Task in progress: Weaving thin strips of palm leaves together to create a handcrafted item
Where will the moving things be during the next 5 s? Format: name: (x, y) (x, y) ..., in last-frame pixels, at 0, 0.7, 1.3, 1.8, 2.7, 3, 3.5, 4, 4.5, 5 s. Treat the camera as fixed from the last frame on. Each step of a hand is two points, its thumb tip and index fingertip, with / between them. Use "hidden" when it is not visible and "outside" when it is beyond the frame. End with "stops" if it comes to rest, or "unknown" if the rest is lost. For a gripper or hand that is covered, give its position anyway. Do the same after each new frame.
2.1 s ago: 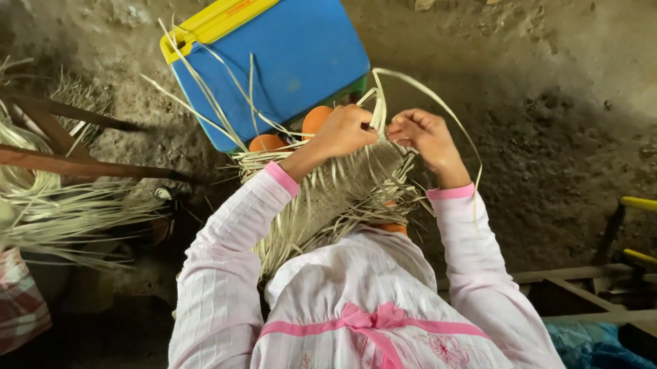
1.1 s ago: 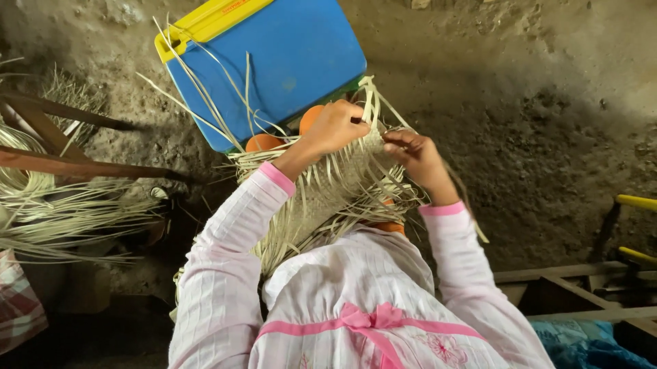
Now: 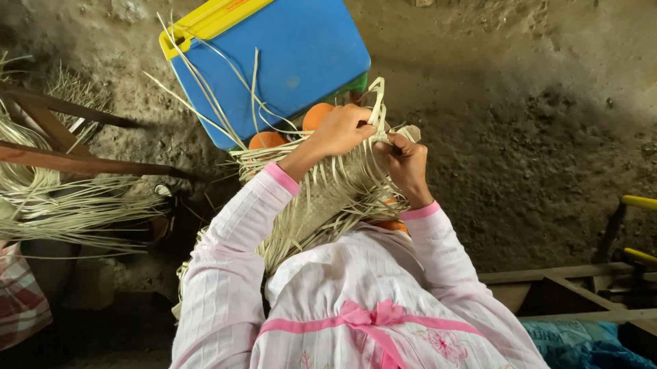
left hand: (370, 127)/(355, 135) (369, 129)/(364, 132) (361, 124)/(359, 131) (357, 124)/(358, 132) (359, 120)/(354, 134) (362, 120)/(348, 136) (363, 125)/(359, 135) (364, 134)/(362, 140) (361, 132)/(368, 137) (366, 126)/(366, 136)
right hand: (376, 147)/(379, 145) (378, 139)/(380, 130) (383, 122)/(380, 124) (370, 125)/(374, 119) (363, 145)/(366, 144) (368, 147)/(375, 145) (368, 144)/(368, 147) (389, 124)/(387, 126) (384, 124)/(379, 124) (378, 150)/(379, 143)

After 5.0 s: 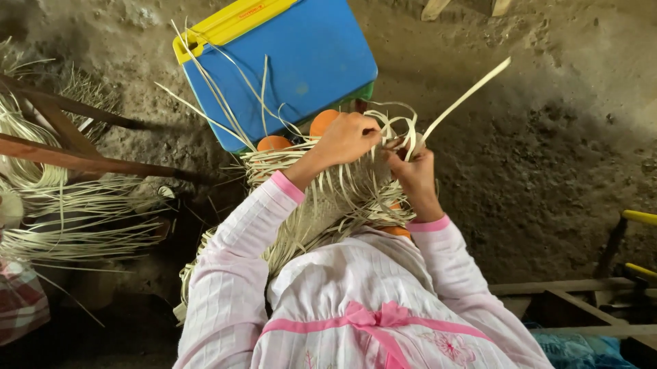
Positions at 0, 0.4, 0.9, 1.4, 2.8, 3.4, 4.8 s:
woven palm leaf piece: (320, 207) (320, 211) (315, 207) (318, 208) (319, 204) (321, 209) (300, 199)
left hand: (376, 130)/(376, 141) (386, 141)/(375, 146) (380, 135)/(377, 140) (379, 138)/(368, 146) (393, 122)/(375, 132) outside (185, 267)/(186, 277)
right hand: (387, 155)/(388, 148) (383, 158)/(386, 153) (500, 203)/(463, 152) (399, 140)/(396, 139) (480, 177)/(503, 171) (385, 143)/(379, 137) (421, 116)/(408, 126)

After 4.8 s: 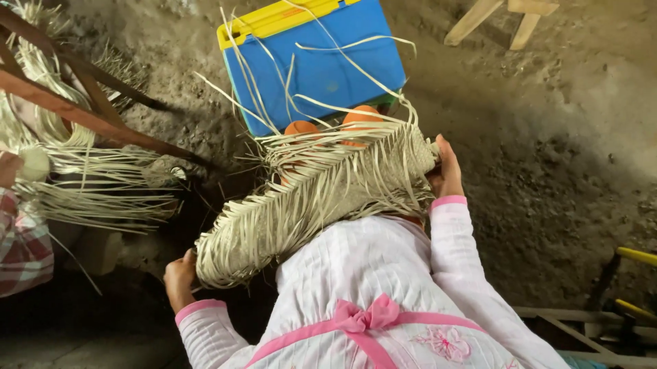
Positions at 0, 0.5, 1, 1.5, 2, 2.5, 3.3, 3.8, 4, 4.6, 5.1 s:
woven palm leaf piece: (316, 200) (321, 202) (320, 207) (318, 208) (314, 204) (317, 198) (329, 191) (345, 194) (350, 192) (352, 187) (350, 186)
left hand: (193, 251)/(191, 262) (204, 250)/(208, 258) (198, 255)/(203, 268) (196, 249)/(195, 250) (191, 240)/(187, 242) (182, 239)/(189, 247) (349, 122)/(355, 121) (445, 130)/(442, 134) (456, 127)/(454, 129) (470, 121)/(473, 123) (456, 126)/(452, 132)
right hand: (445, 135)/(430, 142) (447, 142)/(442, 140) (453, 158)/(449, 142) (457, 130)/(452, 135) (460, 123)/(447, 131) (457, 137)/(452, 137) (431, 142)/(428, 145) (431, 148)/(434, 148) (434, 146)/(435, 147) (436, 154)/(440, 145) (437, 146)/(438, 150)

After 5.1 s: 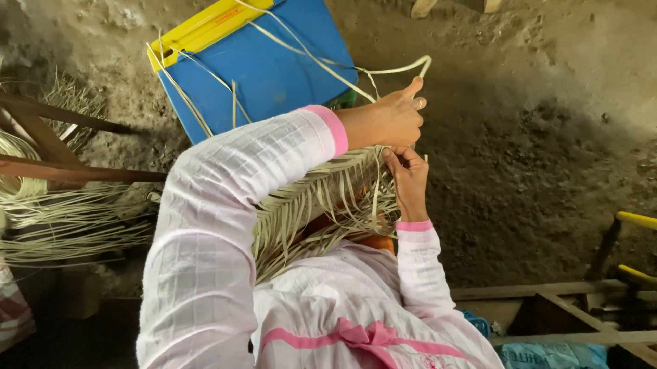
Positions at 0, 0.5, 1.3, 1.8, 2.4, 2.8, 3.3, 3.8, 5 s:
woven palm leaf piece: (300, 203) (297, 203) (298, 198) (299, 198) (300, 203) (296, 203) (294, 204) (284, 203) (302, 197)
left hand: (401, 123)/(399, 130) (401, 134)/(391, 136) (407, 142)/(394, 140) (396, 126)/(393, 135) (428, 140)/(406, 139) (402, 137)/(386, 139) (379, 138)/(375, 140) (124, 37)/(101, 35) (380, 137)/(370, 146)
right hand: (384, 148)/(386, 152) (389, 149)/(387, 153) (393, 148)/(393, 150) (399, 148)/(399, 148) (401, 146)/(398, 148) (404, 147)/(400, 145) (401, 143)/(398, 145) (398, 142)/(394, 145) (390, 153)/(384, 162)

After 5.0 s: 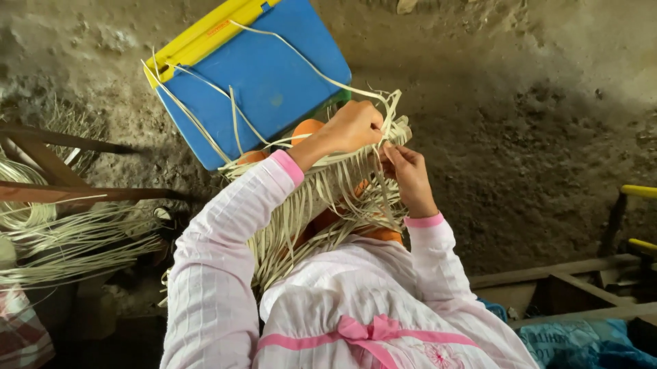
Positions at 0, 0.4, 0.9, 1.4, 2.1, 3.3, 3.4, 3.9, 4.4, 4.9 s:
right hand: (385, 144)/(380, 154) (387, 148)/(384, 153) (463, 80)/(448, 78) (386, 125)/(387, 123) (383, 130)/(388, 127) (401, 117)/(399, 115) (383, 124)/(380, 126) (387, 124)/(388, 129) (381, 131)/(384, 128) (374, 149)/(378, 151)

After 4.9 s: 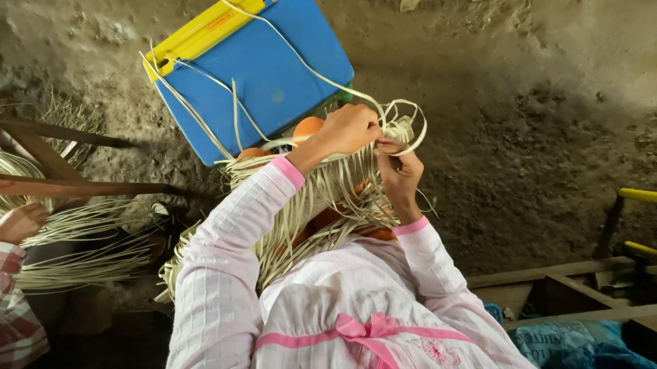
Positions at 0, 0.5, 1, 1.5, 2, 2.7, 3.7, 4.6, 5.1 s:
left hand: (374, 125)/(365, 141) (371, 127)/(366, 135) (377, 131)/(369, 146) (400, 94)/(389, 101) (410, 68)/(405, 79) (436, 25)/(432, 29) (376, 144)/(376, 139) (380, 145)/(379, 129) (386, 150)/(384, 134)
right hand: (378, 149)/(382, 150) (563, 224)/(568, 237) (385, 145)/(385, 133) (378, 137)/(387, 147) (383, 144)/(386, 136) (387, 141)/(390, 145) (390, 139)/(389, 140) (380, 153)/(387, 139) (388, 138)/(393, 154)

